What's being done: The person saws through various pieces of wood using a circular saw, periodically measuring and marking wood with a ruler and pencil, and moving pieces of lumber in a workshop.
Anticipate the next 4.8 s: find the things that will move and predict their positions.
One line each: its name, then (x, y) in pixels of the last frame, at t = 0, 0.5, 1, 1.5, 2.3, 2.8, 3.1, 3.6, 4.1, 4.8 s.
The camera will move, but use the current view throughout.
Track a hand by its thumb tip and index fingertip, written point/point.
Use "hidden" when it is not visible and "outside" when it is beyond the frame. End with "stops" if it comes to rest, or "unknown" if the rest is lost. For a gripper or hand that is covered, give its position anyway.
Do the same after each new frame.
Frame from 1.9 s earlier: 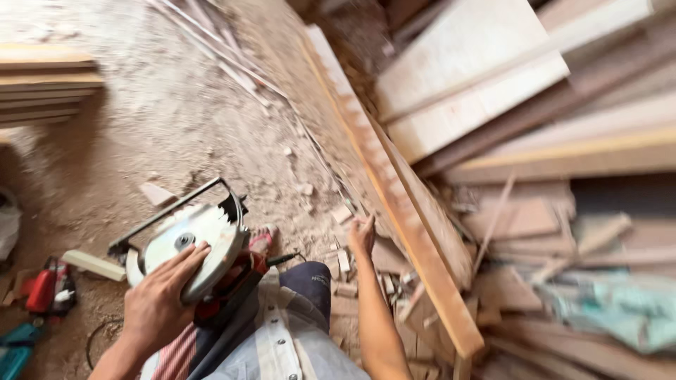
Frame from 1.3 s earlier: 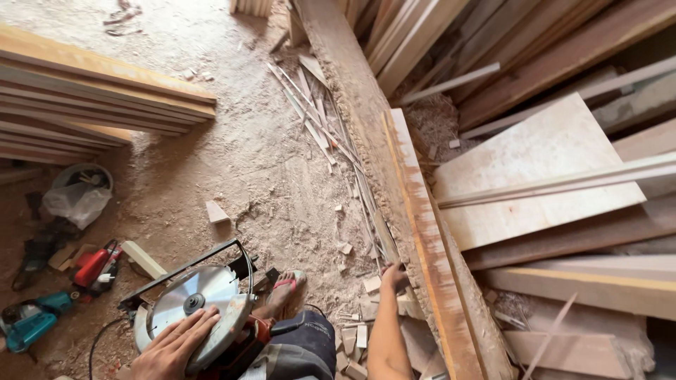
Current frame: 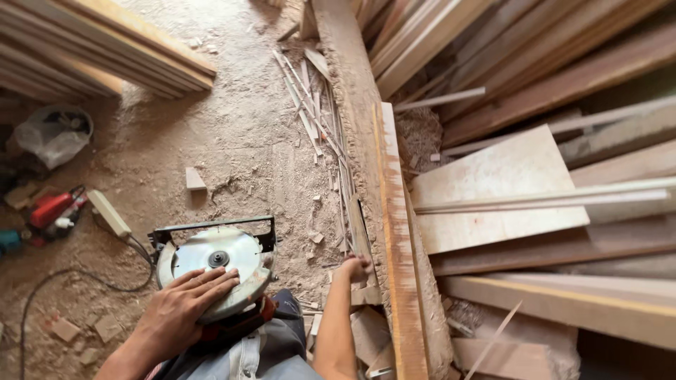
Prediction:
red circular saw: (219, 272) (196, 294) (205, 287) (236, 287) (252, 293) (258, 297) (260, 301) (265, 300) (253, 299) (259, 291)
Y-shaped metal socket wrench: (357, 261) (351, 268) (340, 289) (346, 316) (377, 313) (351, 347) (354, 355) (363, 351) (333, 320) (329, 314)
left hand: (209, 316)/(240, 274) (191, 329)/(219, 287) (202, 341)/(224, 296) (228, 346)/(258, 297) (243, 355)/(274, 307) (247, 359)/(278, 312) (246, 362)/(279, 319) (249, 347)/(285, 318) (234, 361)/(268, 323) (242, 334)/(275, 309)
right hand: (365, 260)/(365, 256) (352, 259)/(352, 257) (337, 287)/(330, 280) (346, 310)/(334, 309) (369, 326)/(368, 298) (352, 337)/(340, 332) (353, 340)/(336, 334) (375, 366)/(377, 357) (316, 346)/(344, 268) (290, 336)/(338, 270)

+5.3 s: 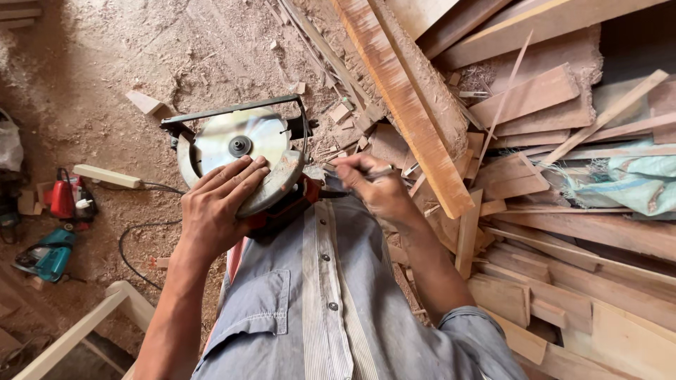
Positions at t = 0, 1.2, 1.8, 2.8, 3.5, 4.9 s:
red circular saw: (243, 164) (262, 171) (264, 173) (252, 172) (250, 181) (262, 177)
Y-shaped metal socket wrench: (364, 174) (330, 146) (331, 157) (366, 200) (373, 185) (365, 191)
left hand: (260, 205)/(266, 173) (267, 213)/(284, 177) (261, 209)/(282, 172) (263, 213)/(276, 180) (260, 219)/(275, 189) (262, 222)/(282, 184)
right hand: (344, 169)/(335, 167) (309, 184)/(325, 106) (311, 171)/(322, 124) (340, 189)/(330, 177) (335, 200)/(323, 191) (386, 194)/(369, 178)

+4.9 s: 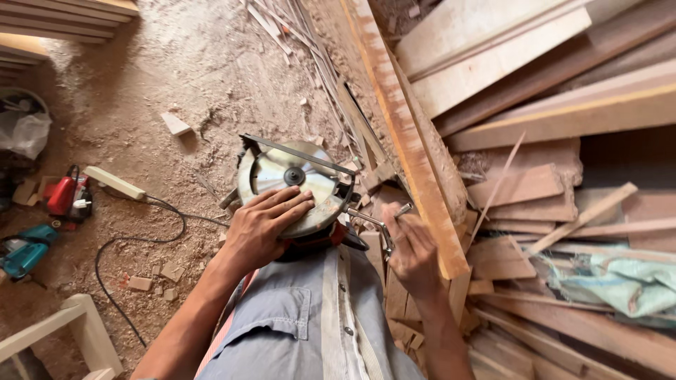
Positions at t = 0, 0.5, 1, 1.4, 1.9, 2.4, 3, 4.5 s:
red circular saw: (296, 193) (290, 194) (294, 198) (298, 199) (263, 187) (193, 150) (255, 83) outside
Y-shaped metal socket wrench: (382, 224) (383, 219) (386, 225) (390, 227) (358, 180) (354, 131) (360, 140) hidden
left hand: (283, 235)/(313, 202) (287, 233)/(306, 202) (287, 242)/(309, 209) (293, 237)/(315, 209) (265, 220)/(286, 191) (203, 194)/(212, 149) (241, 125)/(273, 93) (315, 375)/(330, 369)
right hand: (401, 231)/(389, 212) (381, 214)/(376, 229) (395, 211)/(379, 239) (401, 211)/(391, 243) (362, 172)/(353, 179) (366, 109)/(362, 106) (367, 133)/(368, 130) outside

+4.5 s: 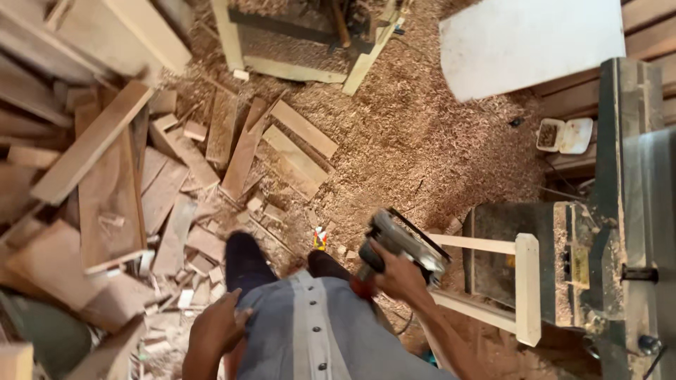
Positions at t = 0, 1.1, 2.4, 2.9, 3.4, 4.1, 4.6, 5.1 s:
red circular saw: (401, 250) (402, 168) (394, 196) (385, 198) (399, 159) (370, 170) (338, 203) (275, 231)
wooden saw guide fence with metal rod: hidden outside outside outside outside (274, 69) (220, 94) (178, 128)
left hand: (249, 309)/(237, 289) outside outside outside outside/(365, 10) (285, 91)/(289, 83) (236, 118)/(237, 103) (196, 162)/(200, 149)
right hand: (381, 277)/(372, 240) (368, 172)/(391, 156) (336, 163)/(366, 157) (332, 167)/(362, 162) (364, 163)/(385, 138) (359, 229)/(343, 189) (352, 267)/(321, 240) (310, 288)/(265, 277)

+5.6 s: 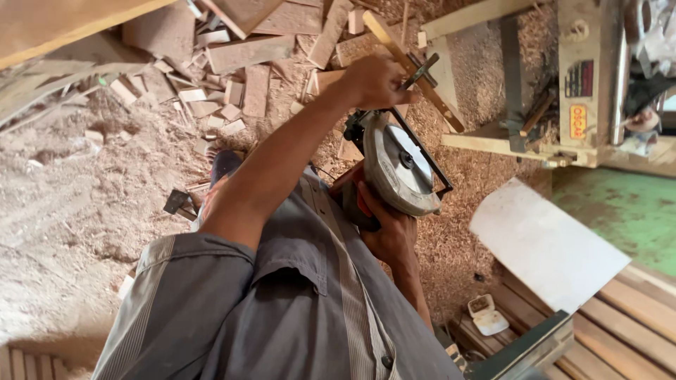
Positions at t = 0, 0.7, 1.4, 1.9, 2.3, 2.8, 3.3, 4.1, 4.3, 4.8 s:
red circular saw: (396, 169) (318, 141) (343, 23) outside outside outside outside outside outside outside
wooden saw guide fence with metal rod: (416, 74) (325, 41) outside outside outside outside outside outside outside outside
long orange-brown plank: (63, 21) (63, 21) outside (72, 20) outside outside stops
left hand: (404, 97)/(395, 95) (324, 55)/(302, 65) outside/(149, 0) outside outside outside outside outside outside outside
right hand: (360, 221)/(360, 186) (295, 208)/(279, 162) (348, 93)/(324, 44) outside outside outside outside outside outside outside

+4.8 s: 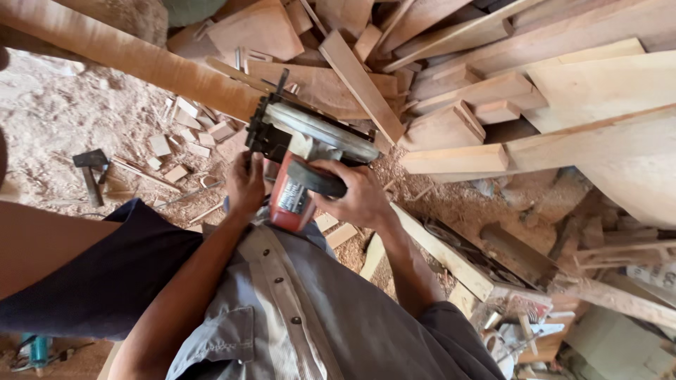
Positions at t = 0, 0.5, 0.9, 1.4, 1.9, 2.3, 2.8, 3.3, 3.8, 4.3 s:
red circular saw: (306, 158) (303, 150) (291, 151) (331, 174) (360, 192) (362, 188) (359, 181) (356, 179) (357, 185) (304, 154)
wooden saw guide fence with metal rod: (276, 93) (271, 90) (278, 83) (345, 113) (361, 131) (355, 131) (345, 128) (339, 124) (339, 128) (252, 107)
left hand: (257, 155)/(260, 161) (255, 154)/(261, 159) (240, 148)/(244, 153) (273, 163)/(267, 156) (311, 173)/(308, 173) (320, 164)/(302, 160) (319, 157)/(312, 153) (327, 147)/(314, 160) (325, 149)/(305, 148) (254, 126)/(228, 111)
right hand: (314, 197)/(313, 166) (310, 184)/(312, 169) (297, 186)/(301, 164) (341, 218)/(344, 177) (363, 224)/(364, 196) (362, 222)/(362, 189) (357, 217)/(355, 185) (351, 216)/(348, 181) (353, 220)/(354, 192) (316, 189)/(316, 173)

